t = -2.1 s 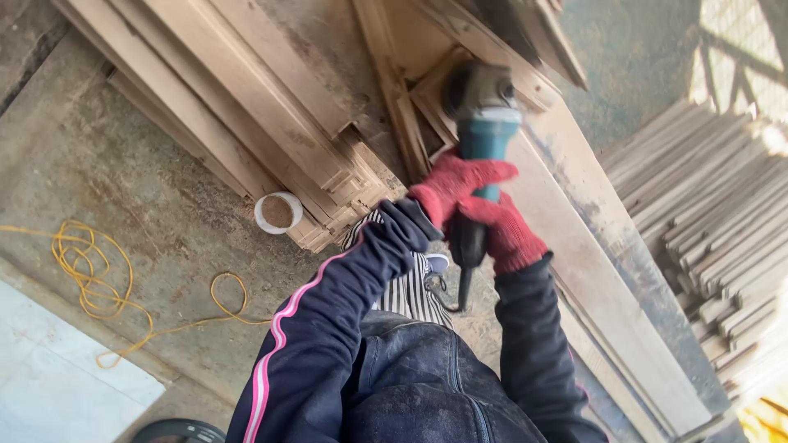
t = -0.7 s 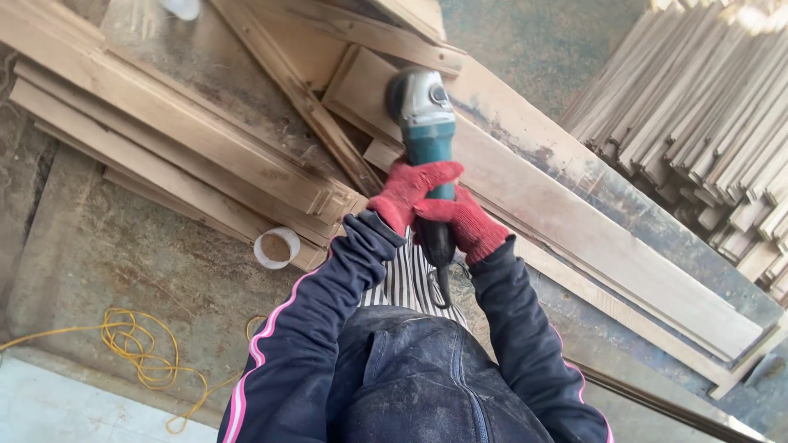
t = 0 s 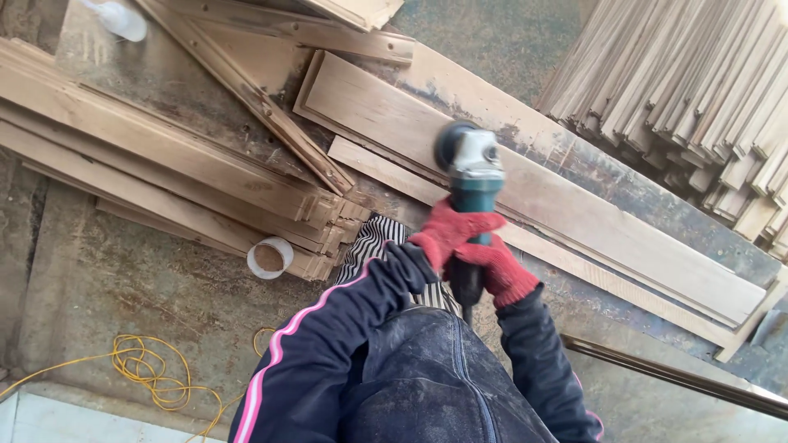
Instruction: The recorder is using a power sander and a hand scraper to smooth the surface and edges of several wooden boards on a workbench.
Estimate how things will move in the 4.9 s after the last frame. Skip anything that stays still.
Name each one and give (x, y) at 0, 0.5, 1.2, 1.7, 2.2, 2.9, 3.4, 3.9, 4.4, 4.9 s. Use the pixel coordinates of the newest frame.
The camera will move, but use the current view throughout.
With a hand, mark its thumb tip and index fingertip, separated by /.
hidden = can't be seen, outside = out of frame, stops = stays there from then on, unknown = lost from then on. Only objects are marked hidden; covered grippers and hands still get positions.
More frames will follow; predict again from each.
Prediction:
teal power sander: (473, 201) (485, 210) (530, 238) (514, 225) (507, 219) (530, 234) (554, 244) (539, 241) (553, 249) (550, 252)
left hand: (500, 219)/(481, 203) (510, 235)/(488, 216) (554, 263)/(533, 240) (533, 248)/(513, 230) (526, 242)/(508, 226) (547, 260)/(529, 240) (572, 274)/(553, 252) (557, 269)/(539, 248) (574, 281)/(554, 259) (568, 280)/(552, 259)
right hand: (447, 256)/(447, 239) (461, 264)/(465, 246) (506, 284)/(508, 268) (486, 272)/(487, 257) (480, 268)/(482, 255) (496, 278)/(496, 262) (524, 284)/(524, 272) (513, 282)/(513, 270) (525, 287)/(524, 276) (517, 289)/(516, 276)

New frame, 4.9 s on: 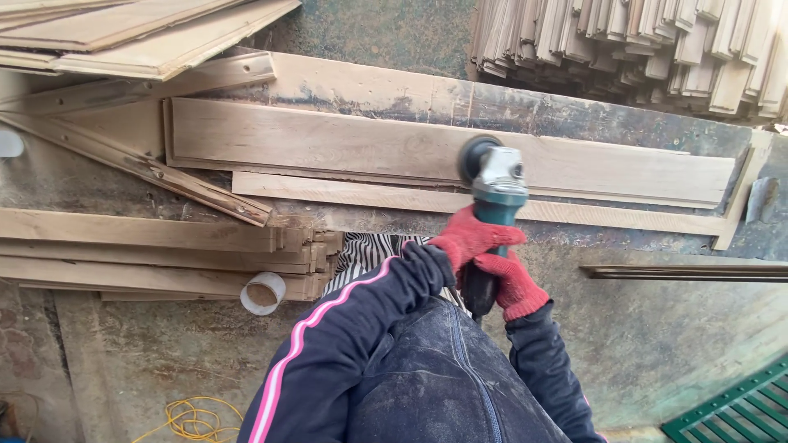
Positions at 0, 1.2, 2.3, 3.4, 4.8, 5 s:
teal power sander: (495, 212) (364, 185) (286, 167) (213, 160) (203, 169) (268, 178)
left hand: (520, 235)/(505, 216) (396, 197)/(386, 187) (318, 169)/(312, 163) (243, 156)/(244, 154) (225, 169)/(225, 164) (290, 185)/(290, 174)
right hand: (467, 260)/(468, 246) (357, 252)/(361, 232) (282, 229)/(295, 210) (228, 225)/(234, 213) (211, 233)/(231, 212) (272, 244)/(282, 222)

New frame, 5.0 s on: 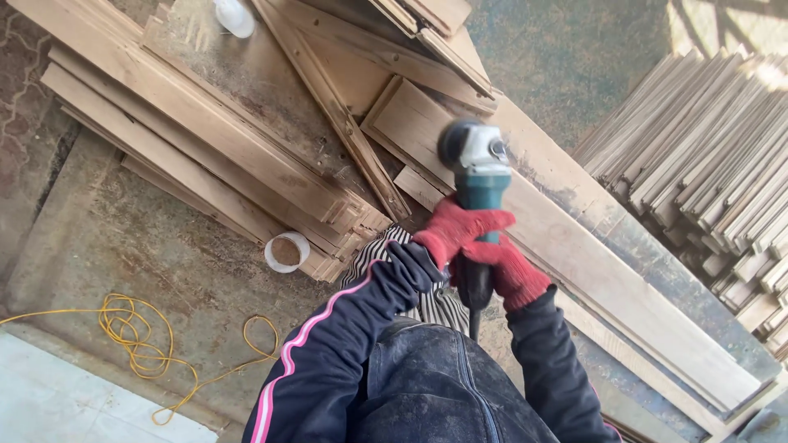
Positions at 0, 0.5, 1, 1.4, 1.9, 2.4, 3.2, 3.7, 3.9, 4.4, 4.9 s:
teal power sander: (479, 198) (433, 157) (567, 287) (492, 214) (483, 200) (463, 200) (475, 227) (551, 292) (501, 248) (598, 330) (534, 246)
left hand: (503, 220)/(487, 204) (461, 174)/(444, 164) (591, 316)/(568, 290) (516, 236)/(497, 218) (505, 218)/(490, 208) (487, 221)/(469, 208) (496, 245)/(479, 233) (565, 311)/(548, 291) (513, 261)/(495, 246) (609, 359)/(588, 330) (549, 269)/(526, 247)
right hand: (452, 255)/(454, 237) (417, 214)/(421, 202) (534, 332)/(535, 317) (465, 271)/(464, 254) (454, 257)/(458, 243) (436, 260)/(438, 246) (451, 287)/(452, 272) (523, 341)/(523, 324) (486, 307)/(483, 291) (571, 366)/(567, 354) (513, 297)/(510, 286)

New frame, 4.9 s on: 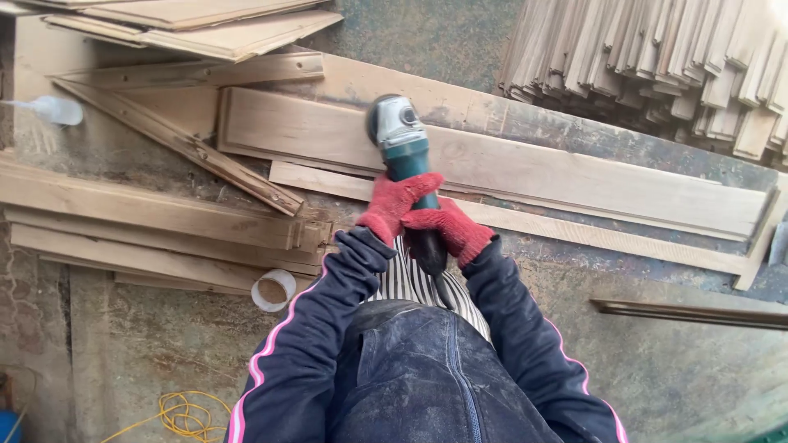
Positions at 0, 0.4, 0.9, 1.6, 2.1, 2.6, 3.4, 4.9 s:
teal power sander: (409, 166) (489, 199) (495, 202) (502, 219) (509, 226) (511, 224) (300, 137) (357, 159)
left hand: (437, 181)/(418, 172) (512, 218)/(494, 205) (524, 222)/(502, 207) (528, 241)/(506, 224) (533, 246)/(516, 232) (538, 248)/(515, 230) (332, 144)/(322, 144) (383, 169)/(379, 164)
right hand: (400, 225)/(405, 216) (465, 249)/(465, 235) (474, 254)/(473, 239) (481, 274)/(481, 254) (488, 277)/(488, 259) (489, 280)/(489, 262) (296, 201)/(306, 187) (354, 227)/(357, 208)

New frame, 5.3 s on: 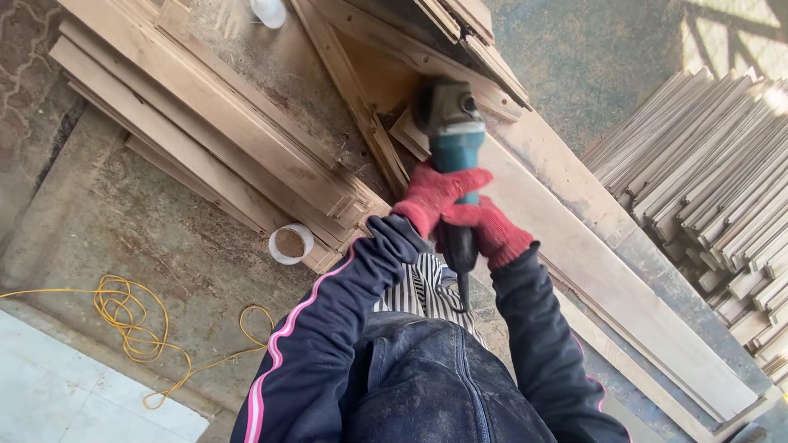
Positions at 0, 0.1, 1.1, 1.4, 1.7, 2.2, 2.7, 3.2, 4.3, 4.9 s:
teal power sander: (456, 156) (462, 159) (584, 276) (592, 290) (528, 225) (443, 156) (457, 160) (570, 279) (565, 272) (472, 204)
left hand: (486, 176)/(466, 167) (492, 178)/(471, 169) (607, 307)/(581, 280) (614, 324)/(588, 294) (549, 251)/(524, 226) (467, 175)/(450, 166) (484, 179)/(460, 166) (593, 310)/(567, 283) (580, 300)/(559, 274) (493, 222)/(477, 208)
right hand: (430, 223)/(432, 208) (438, 220)/(440, 208) (553, 321)/(549, 298) (556, 330)/(556, 308) (500, 281)/(500, 262) (423, 216)/(424, 200) (440, 218)/(441, 202) (534, 321)/(537, 303) (533, 316)/(534, 299) (463, 258)/(452, 242)

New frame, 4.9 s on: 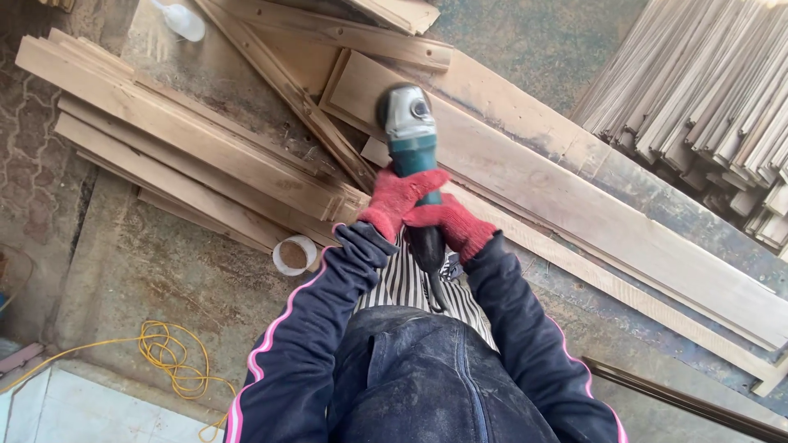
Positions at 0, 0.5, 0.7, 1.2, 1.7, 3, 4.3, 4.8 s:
teal power sander: (415, 162) (465, 196) (418, 174) (500, 201) (507, 222) (586, 269) (633, 278) (636, 283)
left hand: (440, 175)/(426, 166) (489, 215)/(472, 201) (439, 187)/(424, 178) (523, 224)/(503, 207) (526, 237)/(510, 217) (611, 294)/(587, 270) (656, 305)/(632, 282) (655, 306)/(632, 285)
right hand: (415, 218)/(407, 206) (440, 252)/(438, 238) (399, 230)/(400, 219) (476, 256)/(475, 240) (490, 274)/(488, 259) (548, 308)/(545, 297) (602, 309)/(596, 301) (605, 316)/(598, 307)

